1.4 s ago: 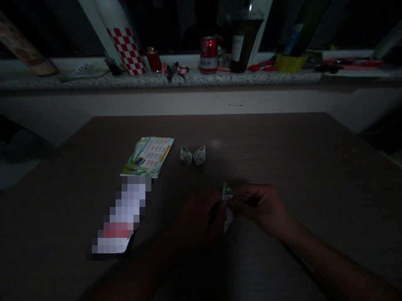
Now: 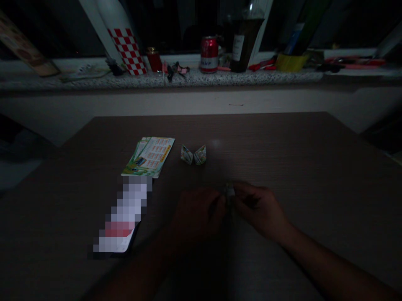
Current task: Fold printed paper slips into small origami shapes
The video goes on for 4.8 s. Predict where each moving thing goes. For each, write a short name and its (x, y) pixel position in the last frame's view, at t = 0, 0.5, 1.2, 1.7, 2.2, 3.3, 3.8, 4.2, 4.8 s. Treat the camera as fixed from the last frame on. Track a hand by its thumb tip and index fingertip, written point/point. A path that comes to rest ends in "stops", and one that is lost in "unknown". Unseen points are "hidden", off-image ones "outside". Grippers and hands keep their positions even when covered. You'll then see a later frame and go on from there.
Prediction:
small folded green-white origami piece: (229, 196) (225, 192) (227, 198) (227, 203) (224, 205) (219, 195) (220, 197) (223, 199) (217, 189)
left hand: (224, 200)/(222, 207) (221, 201)/(224, 183) (223, 203)/(222, 188) (221, 204)/(221, 191) (220, 202)/(216, 183) (219, 199)/(213, 179) (223, 203)/(213, 179) (224, 206)/(219, 183) (203, 179)/(202, 173)
right hand: (230, 199)/(220, 195) (230, 200)/(223, 185) (231, 201)/(234, 195) (230, 203)/(233, 196) (230, 201)/(234, 196) (225, 209)/(214, 198) (225, 211)/(218, 207) (226, 212)/(220, 213) (218, 193)/(216, 195)

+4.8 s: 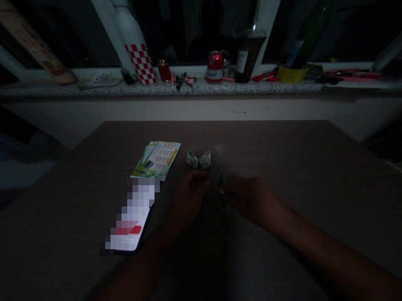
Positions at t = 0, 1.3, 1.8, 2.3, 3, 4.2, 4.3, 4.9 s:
small folded green-white origami piece: (222, 192) hidden hidden hidden hidden (191, 160) stops
printed paper slip: (159, 160) (159, 160) (159, 160) (159, 160) (163, 155) (237, 205) (239, 204) (226, 204)
left hand: (209, 183)/(207, 176) (195, 174)/(196, 156) (199, 179)/(196, 156) (186, 176)/(180, 155) (152, 168)/(153, 154) (226, 215)/(234, 200) (227, 213)/(234, 197) (209, 201)/(214, 196)
right hand: (223, 196)/(221, 198) (192, 158)/(193, 158) (192, 161)/(191, 154) (188, 153)/(189, 154) (171, 167)/(172, 168) (246, 197)/(240, 196) (247, 199)/(235, 191) (233, 207)/(227, 197)

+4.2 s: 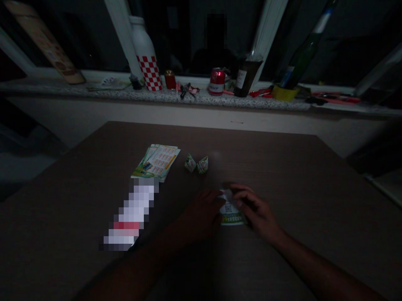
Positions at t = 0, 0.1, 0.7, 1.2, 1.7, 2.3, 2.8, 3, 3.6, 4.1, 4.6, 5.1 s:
printed paper slip: (231, 208) (232, 208) (221, 209) (225, 210) stops
left hand: (220, 217)/(228, 203) (221, 215)/(228, 201) (205, 203)/(210, 198) (211, 207)/(216, 198) (209, 204)/(215, 195) (210, 202)/(213, 191) (212, 202)/(215, 193) (212, 202)/(215, 194) (215, 205)/(214, 195) (214, 205)/(214, 194) (212, 204)/(215, 196) (212, 208)/(215, 200)
right hand: (239, 201)/(234, 200) (239, 202)/(229, 195) (227, 210)/(222, 200) (224, 211)/(223, 209) (223, 212)/(220, 208) (222, 213)/(219, 207) (221, 213)/(217, 206) (221, 213)/(217, 206) (226, 212)/(221, 208) (226, 210)/(223, 203) (226, 214)/(221, 209) (226, 210)/(221, 208)

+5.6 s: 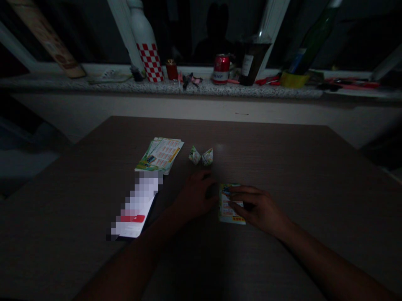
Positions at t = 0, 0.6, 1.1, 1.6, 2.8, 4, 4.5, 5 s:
left hand: (216, 196)/(216, 184) (215, 196)/(212, 195) stops
right hand: (233, 204)/(227, 202) (232, 204)/(228, 203) (232, 204)/(227, 203) (232, 204)/(227, 203) (232, 204)/(227, 204) (232, 204)/(228, 204) (232, 204)/(228, 205) (242, 204)/(241, 207)

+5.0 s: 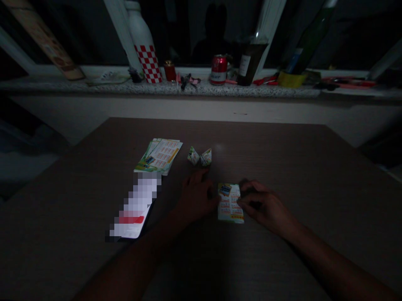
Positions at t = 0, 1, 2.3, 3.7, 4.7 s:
printed paper slip: (230, 203) (232, 204) (231, 204) (237, 196) (235, 191)
left hand: (218, 199)/(211, 196) (224, 207)/(234, 209) (221, 200)/(229, 181) (236, 202)/(236, 203) (223, 194)/(225, 186)
right hand: (241, 203)/(239, 207) (241, 188)/(238, 192) (242, 212)/(234, 182) (240, 206)/(240, 209) (254, 197)/(252, 198)

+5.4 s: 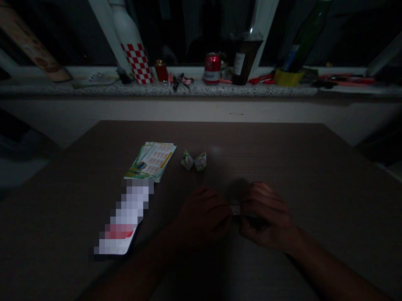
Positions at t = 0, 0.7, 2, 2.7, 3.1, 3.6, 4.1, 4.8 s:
printed paper slip: (235, 208) (230, 200) (232, 203) (230, 215) (228, 210) (232, 205) (237, 202) (239, 214)
left hand: (231, 215)/(231, 218) (211, 202)/(213, 204) (212, 205)/(216, 204) (213, 191)/(212, 196) (211, 190)/(209, 195) (234, 224)/(237, 222) (232, 227)/(232, 224) (232, 218)/(233, 215)
right hand: (243, 213)/(246, 220) (262, 204)/(264, 208) (253, 212)/(253, 215) (254, 211)/(244, 206) (251, 212)/(242, 199) (235, 220)/(231, 207) (244, 215)/(243, 212) (239, 220)/(242, 209)

